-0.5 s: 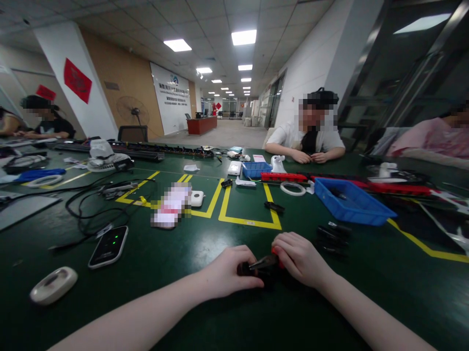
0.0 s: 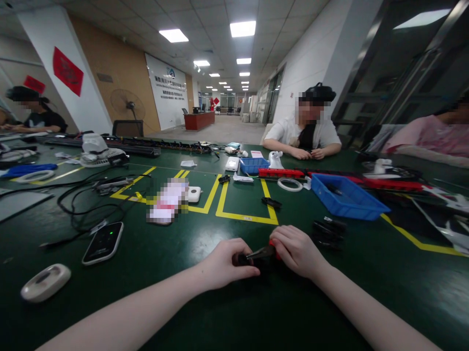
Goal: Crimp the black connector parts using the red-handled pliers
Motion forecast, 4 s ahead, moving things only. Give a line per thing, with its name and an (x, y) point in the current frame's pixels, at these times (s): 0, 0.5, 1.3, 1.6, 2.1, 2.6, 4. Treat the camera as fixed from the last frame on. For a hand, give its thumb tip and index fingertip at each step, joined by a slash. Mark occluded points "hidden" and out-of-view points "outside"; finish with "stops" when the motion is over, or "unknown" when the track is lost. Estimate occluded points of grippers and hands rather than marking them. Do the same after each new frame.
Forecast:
left hand: (259, 273)/(252, 265) (258, 271)/(251, 263) (257, 271)/(251, 263) (256, 272)/(250, 264) (254, 274)/(249, 263) (253, 275)/(247, 264) (246, 264)/(248, 265)

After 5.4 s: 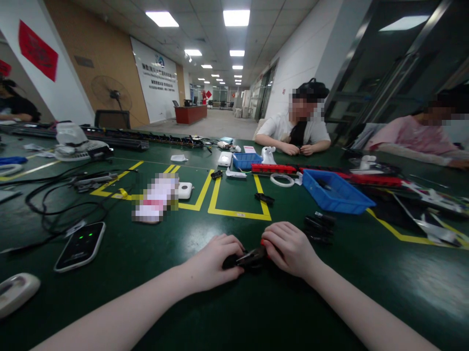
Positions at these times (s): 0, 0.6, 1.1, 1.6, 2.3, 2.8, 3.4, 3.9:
left hand: (242, 271)/(242, 265) (242, 271)/(243, 263) (243, 273)/(250, 253) (243, 273)/(250, 254) (242, 272)/(250, 253) (243, 271)/(252, 254) (242, 271)/(245, 263) (243, 272)/(245, 264)
right hand: (266, 240)/(262, 242) (266, 240)/(265, 246) (264, 241)/(267, 249) (262, 241)/(267, 251) (263, 240)/(267, 251) (263, 241)/(268, 251) (266, 241)/(265, 244) (269, 238)/(265, 241)

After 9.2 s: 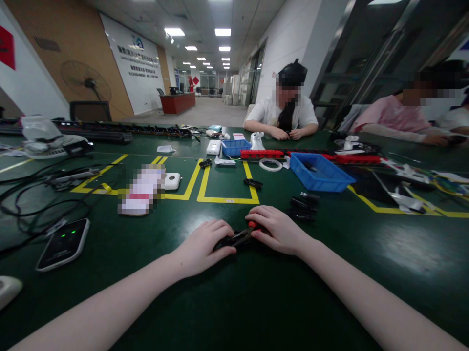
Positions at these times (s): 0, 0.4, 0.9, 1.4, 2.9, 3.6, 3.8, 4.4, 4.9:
right hand: (250, 231)/(246, 222) (251, 226)/(251, 225) (254, 221)/(251, 218) stops

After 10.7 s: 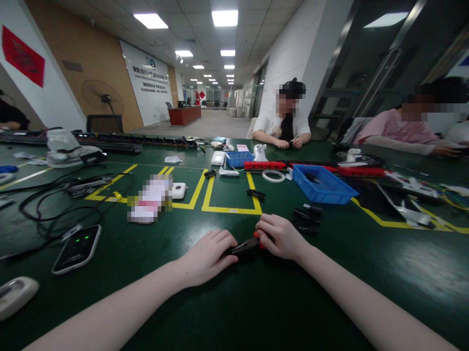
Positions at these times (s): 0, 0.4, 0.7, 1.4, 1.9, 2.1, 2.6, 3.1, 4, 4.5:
red-handled pliers: (255, 242) (254, 242) (254, 243) (254, 243) (256, 241) (256, 242) (254, 241) (254, 240) (258, 233) (260, 223)
left hand: (236, 257)/(237, 253) (236, 257)/(237, 254) (236, 258)/(237, 254) (236, 258)/(237, 253) (235, 257)/(235, 250) (236, 257)/(234, 250) (236, 255)/(232, 247) (235, 255)/(232, 245) (236, 267)/(227, 251) (239, 274)/(227, 253)
right hand: (258, 230)/(258, 236) (257, 231)/(258, 237) (258, 232)/(259, 237) (258, 232)/(256, 235) (259, 230)/(257, 233) (260, 230)/(258, 233) (258, 229)/(257, 234) (257, 230)/(256, 233) (262, 224)/(260, 225) (261, 217)/(263, 219)

